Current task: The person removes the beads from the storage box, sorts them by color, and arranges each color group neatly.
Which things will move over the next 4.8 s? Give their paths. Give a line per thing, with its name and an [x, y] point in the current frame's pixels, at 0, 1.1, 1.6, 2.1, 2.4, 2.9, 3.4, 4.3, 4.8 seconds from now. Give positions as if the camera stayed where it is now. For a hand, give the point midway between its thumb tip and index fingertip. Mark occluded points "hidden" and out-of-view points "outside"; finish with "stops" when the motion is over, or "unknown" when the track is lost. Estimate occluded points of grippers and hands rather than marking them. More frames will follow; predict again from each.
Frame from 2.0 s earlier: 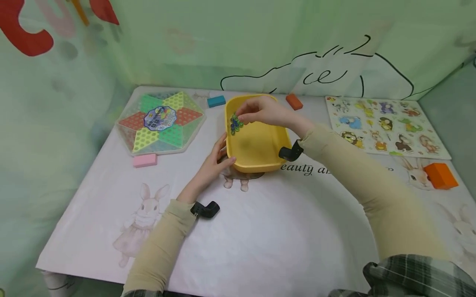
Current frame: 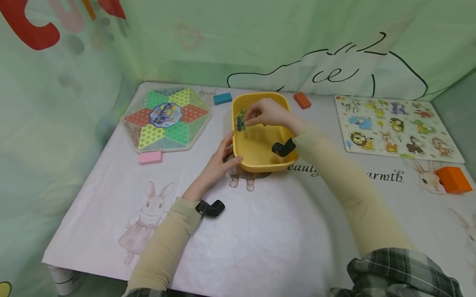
right hand: [257, 123] [260, 191] [253, 194] [252, 195] [255, 197] [259, 142] [253, 151] [253, 156] [256, 148]

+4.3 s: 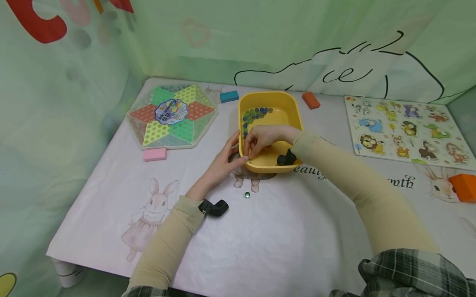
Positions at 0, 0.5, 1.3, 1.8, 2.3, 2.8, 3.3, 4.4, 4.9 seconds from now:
green glass bead: hidden [252, 149] [261, 168] [261, 201] [253, 201] [252, 195] stops
right hand: [259, 157] [263, 148] [274, 169] [275, 202] [264, 203] [265, 196] [268, 197] [260, 147] [259, 154]

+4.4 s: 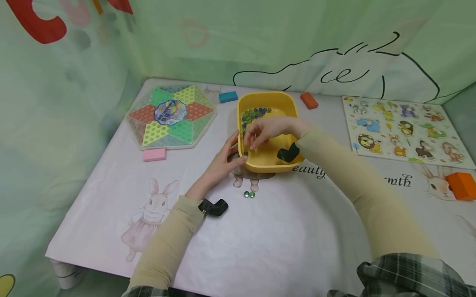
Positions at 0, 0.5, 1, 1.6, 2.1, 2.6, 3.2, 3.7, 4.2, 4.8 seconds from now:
blue glass bead: [245, 153] [247, 154] [248, 151] [253, 145] [248, 185] [245, 210] stops
right hand: [259, 147] [258, 154] [260, 150] [265, 146] [260, 186] [256, 213] [257, 213] [256, 213] [258, 188] [261, 136]

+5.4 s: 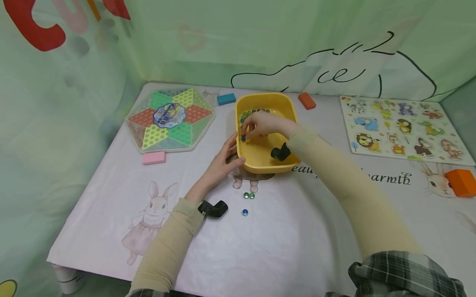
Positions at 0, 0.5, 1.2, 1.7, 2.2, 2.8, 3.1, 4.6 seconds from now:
blue glass bead: [243, 139] [245, 141] [249, 131] [255, 150] [258, 187] [253, 211] stops
right hand: [255, 137] [255, 141] [260, 132] [266, 151] [268, 189] [264, 213] [263, 214] [267, 172]

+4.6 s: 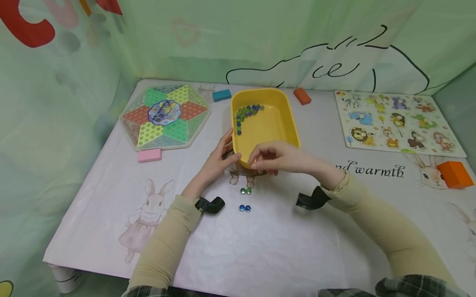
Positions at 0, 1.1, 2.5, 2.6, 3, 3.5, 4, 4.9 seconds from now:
blue glass bead: [239, 133] [239, 133] [243, 135] [242, 132] [243, 130] [253, 163] [260, 196] [254, 208]
right hand: [263, 167] [254, 126] [254, 135] [255, 133] [257, 132] [266, 164] [272, 197] [266, 209]

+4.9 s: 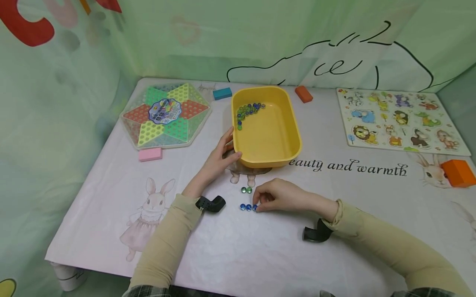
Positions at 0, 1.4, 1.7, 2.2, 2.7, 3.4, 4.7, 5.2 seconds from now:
green glass bead: [239, 128] [239, 128] [239, 128] [239, 128] [240, 128] [241, 135] [254, 141] [257, 180]
right hand: [267, 209] [272, 143] [264, 124] [257, 125] [252, 127] [252, 133] [267, 143] [270, 182]

